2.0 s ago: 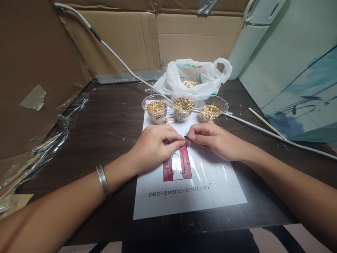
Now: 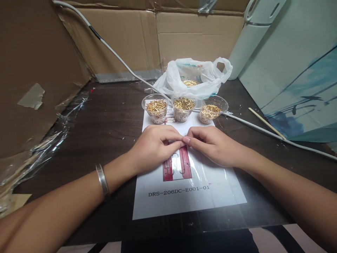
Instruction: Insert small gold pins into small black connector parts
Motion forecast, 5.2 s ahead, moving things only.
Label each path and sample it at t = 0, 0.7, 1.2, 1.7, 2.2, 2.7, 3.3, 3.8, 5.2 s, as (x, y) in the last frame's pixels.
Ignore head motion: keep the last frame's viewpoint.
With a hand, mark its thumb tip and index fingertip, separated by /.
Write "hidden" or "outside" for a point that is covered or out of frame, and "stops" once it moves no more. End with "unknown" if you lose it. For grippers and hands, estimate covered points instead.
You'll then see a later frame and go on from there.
right hand: (183, 140)/(194, 149) (185, 137)/(196, 150) (185, 142)/(196, 151) (185, 142)/(195, 151) (187, 143)/(196, 151) (187, 142)/(199, 149) (186, 141)/(198, 149) (186, 142)/(195, 150) (188, 144)/(194, 151)

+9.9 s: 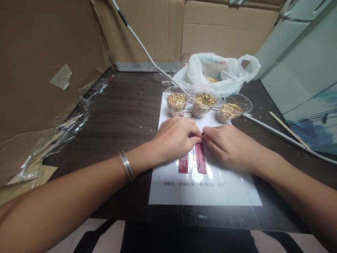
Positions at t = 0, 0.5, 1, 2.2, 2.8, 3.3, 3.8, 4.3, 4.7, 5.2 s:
right hand: (205, 140)/(213, 146) (205, 141)/(212, 148) (206, 141)/(210, 148) (204, 139)/(211, 147) (205, 136)/(213, 146) (207, 135)/(215, 146) (221, 134)/(221, 137) (231, 107)/(226, 109) (246, 97)/(245, 99) (201, 133)/(209, 135)

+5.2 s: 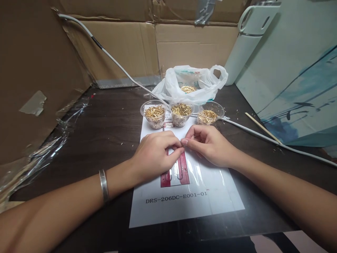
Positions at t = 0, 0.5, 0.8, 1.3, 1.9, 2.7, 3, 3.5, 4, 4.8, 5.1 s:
right hand: (179, 145)/(188, 146) (180, 146)/(188, 147) (185, 145)/(192, 148) (186, 145)/(192, 148) (185, 147)/(192, 151) (187, 147)/(187, 148) (185, 145)/(186, 147) (186, 144)/(187, 147) (188, 144)/(188, 148) stops

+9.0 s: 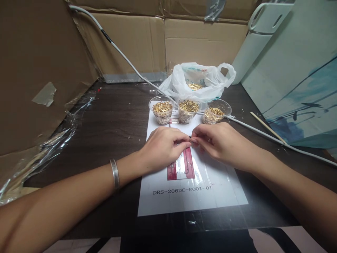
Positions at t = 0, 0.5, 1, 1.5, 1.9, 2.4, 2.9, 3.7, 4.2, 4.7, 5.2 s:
right hand: (195, 139)/(197, 145) (195, 140)/(197, 146) (194, 141)/(197, 146) (194, 142)/(204, 150) (193, 142)/(202, 149) (192, 141)/(205, 149) (191, 141)/(204, 148) (197, 144)/(204, 149) (193, 143)/(205, 151) (192, 142)/(202, 149) (194, 140)/(195, 144)

